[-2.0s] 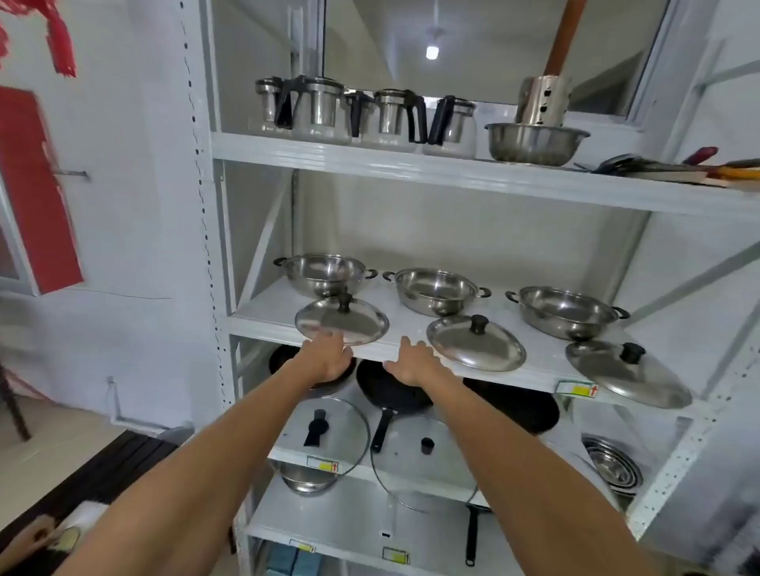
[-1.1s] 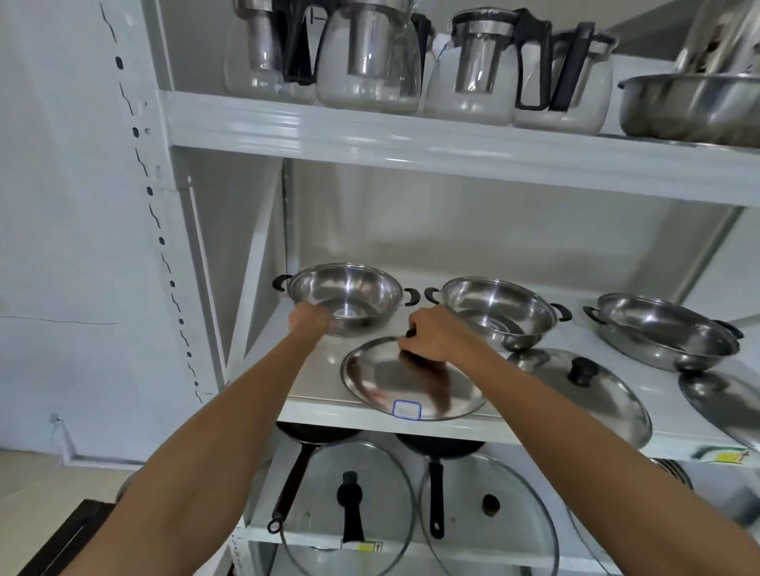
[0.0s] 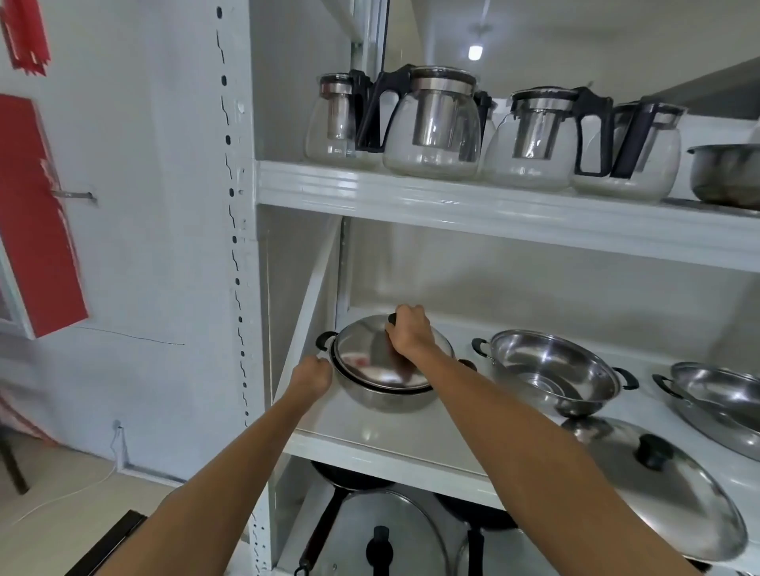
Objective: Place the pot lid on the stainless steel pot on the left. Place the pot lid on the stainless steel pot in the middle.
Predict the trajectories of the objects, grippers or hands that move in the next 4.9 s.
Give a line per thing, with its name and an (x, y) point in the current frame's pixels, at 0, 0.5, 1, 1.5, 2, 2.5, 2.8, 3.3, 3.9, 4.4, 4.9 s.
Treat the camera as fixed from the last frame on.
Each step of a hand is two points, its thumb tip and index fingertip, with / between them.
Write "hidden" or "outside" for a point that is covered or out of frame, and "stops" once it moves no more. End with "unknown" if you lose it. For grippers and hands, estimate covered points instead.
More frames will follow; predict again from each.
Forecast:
medium steel lid with black knob: (653, 485) (653, 485) (653, 485) (653, 485) (646, 483) (701, 495) outside (605, 395) (571, 393) stops
medium two-handled steel pot: (553, 373) (553, 373) (553, 373) (553, 373) (552, 371) (555, 377) (564, 398) (561, 414) (564, 415) stops
left hand: (319, 363)/(322, 370) (332, 355)/(343, 362) (335, 352)/(342, 361) (400, 333)/(384, 326) (558, 417)/(573, 406) (562, 421)/(588, 406) (588, 447)/(615, 437) (496, 416)/(505, 391) (496, 415)/(509, 395) (497, 405)/(513, 390) (504, 397)/(510, 390)
right hand: (390, 321)/(399, 324) (390, 324)/(399, 329) (389, 329)/(399, 330) (473, 350)/(484, 346) (639, 441)/(650, 447) (688, 448)/(701, 445) (732, 407)/(745, 394) (612, 360)/(608, 358) (578, 363)/(578, 363) (577, 369)/(583, 372) (580, 365)/(587, 365)

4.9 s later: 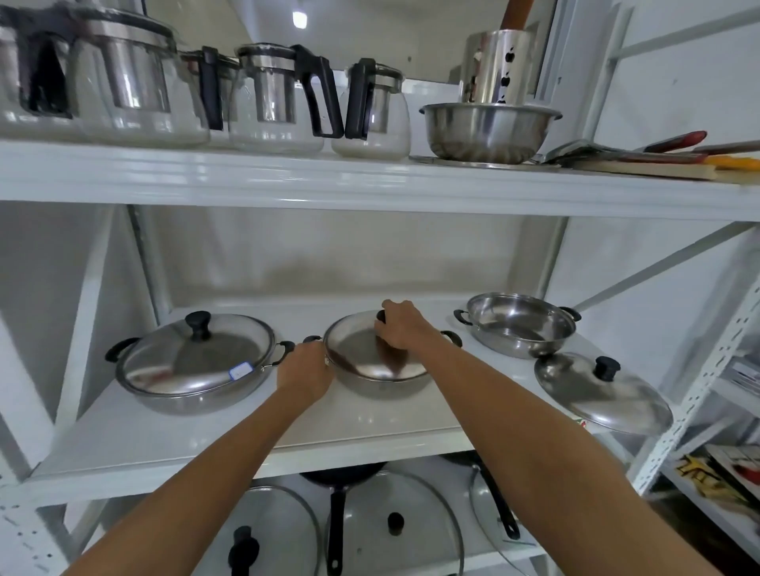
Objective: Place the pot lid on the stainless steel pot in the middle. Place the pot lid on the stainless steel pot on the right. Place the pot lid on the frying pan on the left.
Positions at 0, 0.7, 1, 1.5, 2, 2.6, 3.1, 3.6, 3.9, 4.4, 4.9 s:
small steel lid with black knob: (603, 392) (578, 395) (570, 397) (594, 397) (595, 343) (516, 339) (515, 325) (536, 339) (537, 341) (537, 341) hidden
small two-handled steel pot: (518, 324) (515, 323) (504, 322) (500, 328) (504, 336) (510, 357) (500, 342) (514, 342) stops
large glass lid with black handle: (252, 537) (252, 537) (252, 537) (252, 537) (252, 537) (252, 537) (252, 537) (252, 537) (252, 537) (252, 537) outside
black frying pan with brown handle: (177, 497) (177, 497) (177, 497) (177, 497) (177, 497) (177, 497) (177, 497) (177, 497) (177, 497) (177, 497) (211, 471)
left hand: (315, 365)/(325, 356) (511, 338)/(517, 327) (522, 353)/(530, 348) (508, 350)/(511, 353) (539, 370)/(543, 374) (481, 352)/(478, 344) (478, 347)/(475, 336) (490, 389)/(494, 367) (433, 450)/(436, 420) (264, 550)/(275, 529) outside/(167, 564)
right hand: (381, 318)/(390, 316) (601, 346)/(619, 348) (610, 367)/(619, 363) (618, 360)/(629, 359) (613, 309)/(630, 309) (536, 311)/(541, 312) (532, 297)/(536, 300) (553, 338)/(551, 320) (507, 363)/(517, 365) (387, 533)/(393, 540) outside/(262, 571)

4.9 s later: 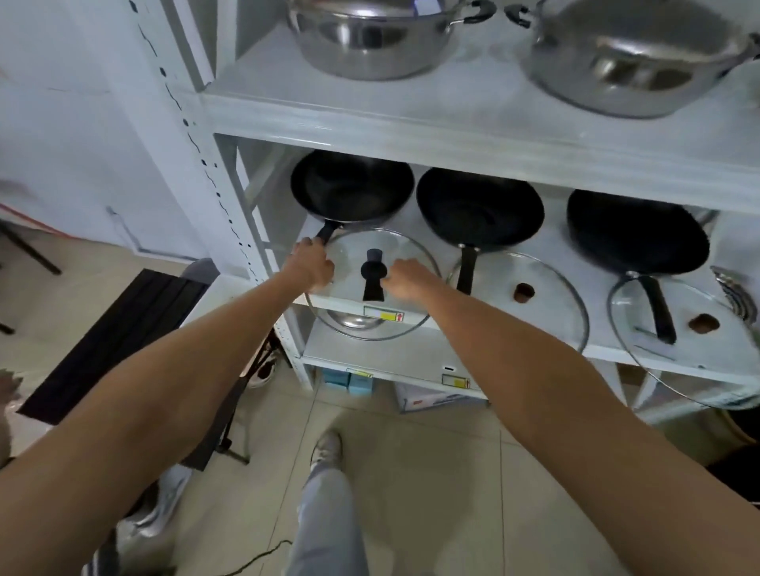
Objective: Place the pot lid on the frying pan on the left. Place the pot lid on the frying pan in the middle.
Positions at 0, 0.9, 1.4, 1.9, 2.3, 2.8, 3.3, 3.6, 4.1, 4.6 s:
large glass lid with black handle: (373, 283) (365, 290) (369, 298) (398, 273) (380, 228) (341, 221) (348, 217) stops
black frying pan with brown handle: (353, 188) (342, 186) (336, 190) (338, 206) (345, 213) (345, 219) (350, 221) (352, 220) (349, 221) (354, 224)
left hand: (327, 263)/(317, 247) (320, 257)/(317, 257) (305, 263)/(305, 260) (311, 288)/(307, 287) (332, 307)/(326, 306) (329, 310)/(321, 308) (323, 309)/(316, 308) (322, 311)/(314, 308) (323, 301)/(302, 287) (480, 276)/(452, 275)
right hand: (386, 280)/(395, 281) (364, 280)/(366, 286) (365, 284)/(373, 289) (395, 260)/(400, 268) (373, 219)/(375, 223) (339, 208)/(339, 209) (345, 201)/(348, 198) (343, 200)/(350, 197) (364, 196)/(368, 225) (533, 282)/(542, 277)

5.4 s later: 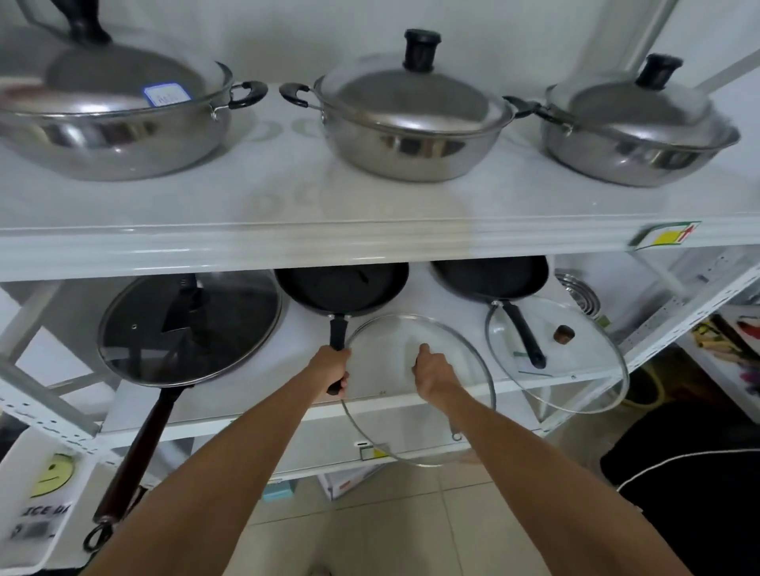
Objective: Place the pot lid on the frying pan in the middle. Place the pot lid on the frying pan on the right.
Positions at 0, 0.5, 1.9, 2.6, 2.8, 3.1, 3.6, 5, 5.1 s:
glass lid with brown knob: (418, 388) (440, 387) (375, 313) (390, 308) stops
glass lid with brown knob and label: (558, 353) (558, 353) (558, 353) (558, 353) (558, 353) (548, 354) (540, 360) (526, 317) (518, 317)
medium black frying pan: (342, 286) (348, 289) (376, 315) (388, 312) stops
small black frying pan: (490, 277) (490, 277) (490, 277) (490, 277) (490, 277) (490, 272) (481, 277) (520, 312) (519, 313)
left hand: (349, 351)/(344, 365) (346, 363)/(340, 378) (396, 406)/(385, 421) (433, 390)/(402, 369) (502, 384)/(468, 362) (540, 335)/(511, 337) (499, 324)/(493, 339) (565, 390)/(557, 406) (563, 390)/(560, 407)
right hand: (422, 368)/(427, 351) (449, 356)/(456, 356) (372, 285)/(372, 289) (540, 339)/(538, 324) (596, 353)/(598, 333) (585, 355)/(579, 334) (560, 337)/(565, 333) (551, 282)/(554, 274) (541, 285)/(544, 280)

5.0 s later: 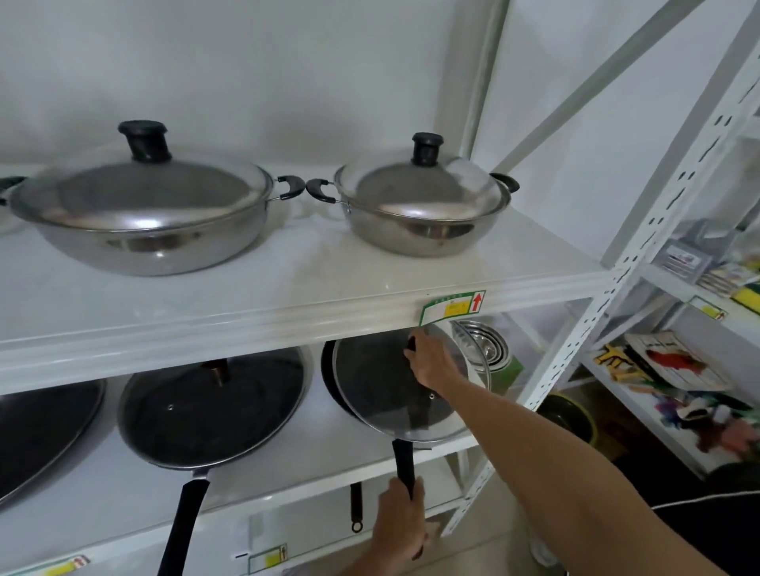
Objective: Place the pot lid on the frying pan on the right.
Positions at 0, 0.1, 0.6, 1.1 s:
glass lid with brown knob and label: (411, 380) (405, 381) (396, 376) (396, 376)
right hand: (407, 348)/(414, 338) (401, 351)/(407, 344) (389, 344)/(397, 335) (394, 351)/(395, 338)

